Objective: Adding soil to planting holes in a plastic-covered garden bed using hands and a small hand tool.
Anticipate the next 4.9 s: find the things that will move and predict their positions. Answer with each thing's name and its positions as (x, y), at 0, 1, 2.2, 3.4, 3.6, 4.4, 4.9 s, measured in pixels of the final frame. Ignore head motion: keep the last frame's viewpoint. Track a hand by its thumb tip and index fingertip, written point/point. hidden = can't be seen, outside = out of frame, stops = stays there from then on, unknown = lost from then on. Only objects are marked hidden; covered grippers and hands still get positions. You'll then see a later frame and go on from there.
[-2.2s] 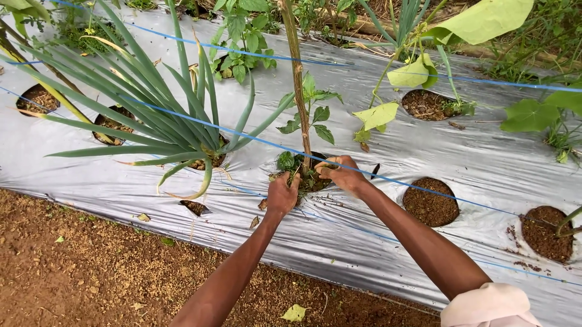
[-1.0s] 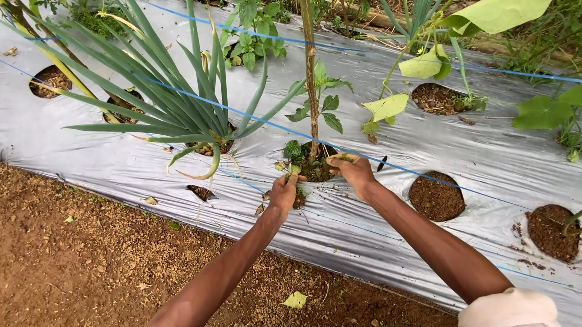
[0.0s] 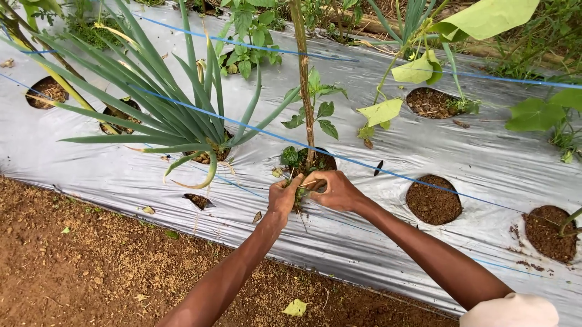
bunch of green weeds: (298, 193) (296, 185) (281, 179) (294, 164) (292, 161) (284, 158) (265, 157)
left hand: (302, 177)/(298, 191) (307, 178)/(299, 181) (289, 167)/(280, 171) (295, 164)/(296, 159) (292, 164)/(292, 157) (286, 151)/(289, 158) (261, 145)/(262, 160)
right hand: (309, 196)/(304, 186) (321, 177)/(321, 176) (329, 172)/(327, 173) (325, 165)/(320, 161) stops

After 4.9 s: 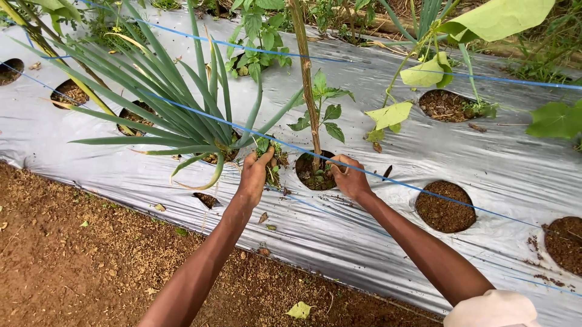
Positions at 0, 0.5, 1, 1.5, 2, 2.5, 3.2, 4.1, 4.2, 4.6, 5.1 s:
bunch of green weeds: (270, 160) (303, 194) (351, 247) (365, 256) hidden hidden hidden hidden hidden hidden hidden
left hand: (266, 149)/(267, 163) (302, 168)/(301, 175) (359, 248)/(358, 240) (371, 261)/(374, 220) (335, 227)/(342, 215) (330, 237)/(335, 225) (309, 182)/(304, 172) (304, 200)/(303, 179) (305, 201)/(304, 178) (340, 267)/(349, 238) outside/(394, 285)
right hand: (334, 170)/(326, 165) (322, 175)/(313, 185) (352, 225)/(335, 229) (355, 230)/(344, 238) (569, 96)/(526, 107) (417, 212)/(402, 217) (326, 203)/(324, 195) outside outside outside outside

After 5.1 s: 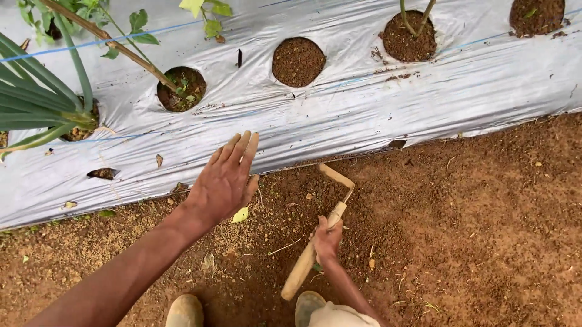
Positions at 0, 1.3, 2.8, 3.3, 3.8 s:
small hand hoe with wooden handle: (326, 229) (312, 226) (297, 265) (250, 273) (304, 271)
left hand: (257, 180)/(258, 138) (256, 213)/(273, 202) (242, 227)/(251, 217) (257, 209)/(268, 199) (273, 233)/(288, 221)
right hand: (322, 218)/(326, 219) (315, 210)/(316, 218) (306, 254)/(307, 257) (254, 263)/(257, 265) (317, 262)/(315, 264)

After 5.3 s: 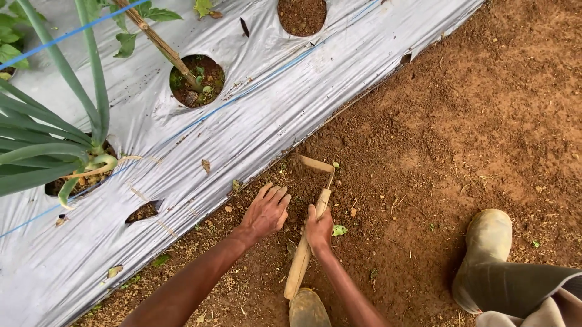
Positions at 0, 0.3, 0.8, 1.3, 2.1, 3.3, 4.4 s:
small hand hoe with wooden handle: (315, 220) (334, 202) (355, 214) (372, 197) (367, 187) (365, 214) (366, 222)
left hand: (286, 215)/(289, 202) (283, 208)/(289, 196) (313, 195)/(321, 179) (325, 194)/(326, 190) (281, 217)/(284, 213) (340, 172)/(338, 148) (325, 187)/(343, 166)
right hand: (311, 208)/(312, 213) (334, 184)/(333, 187) (355, 199)/(352, 201) (373, 183)/(369, 188) (365, 172)/(362, 178) (363, 199)/(361, 204) (366, 205)/(363, 209)

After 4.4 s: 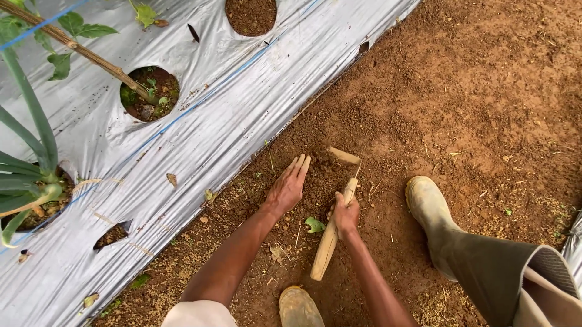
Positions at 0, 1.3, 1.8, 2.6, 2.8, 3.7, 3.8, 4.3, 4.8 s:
small hand hoe with wooden handle: (341, 210) (341, 184) (333, 188) (365, 217) (369, 253) (336, 224) (336, 218) (320, 202) (362, 203)
left hand: (295, 182)/(309, 158) (268, 188)/(275, 176) (253, 217)/(258, 201) (272, 219)/(278, 199) (237, 230)/(259, 210) (266, 213)/(273, 203) (268, 216)/(273, 207) (269, 220)/(264, 199) (275, 227)/(287, 217)
right hand: (339, 194)/(337, 197) (334, 172)/(334, 173) (327, 172)/(325, 175) (353, 207)/(351, 212) (353, 246)/(358, 242) (328, 212)/(329, 215) (326, 205)/(328, 208) (322, 182)/(318, 187) (365, 189)/(367, 194)

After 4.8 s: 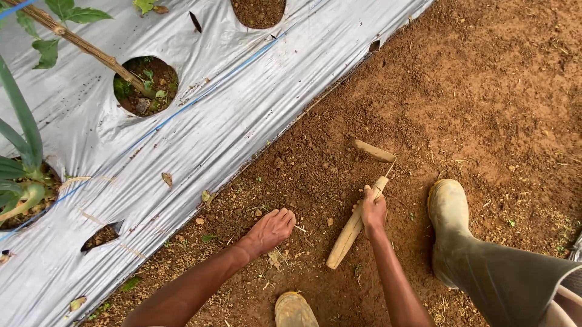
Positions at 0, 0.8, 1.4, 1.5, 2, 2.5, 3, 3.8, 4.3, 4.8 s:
left hand: (277, 229)/(290, 219) (300, 164)/(291, 148) (299, 170)/(297, 156) (300, 161)/(291, 153) (272, 159)/(278, 165) (316, 161)/(303, 143) (288, 153)/(281, 149) (287, 157)/(286, 158) (291, 161)/(288, 157) (299, 171)/(277, 158)
right hand: (371, 192)/(372, 197) (305, 149)/(307, 143) (318, 138)/(325, 137) (312, 136)/(325, 141) (312, 137)/(297, 146) (327, 142)/(319, 135) (315, 151)/(319, 138) (309, 153)/(308, 153) (295, 148)/(291, 144) (317, 149)/(316, 139)

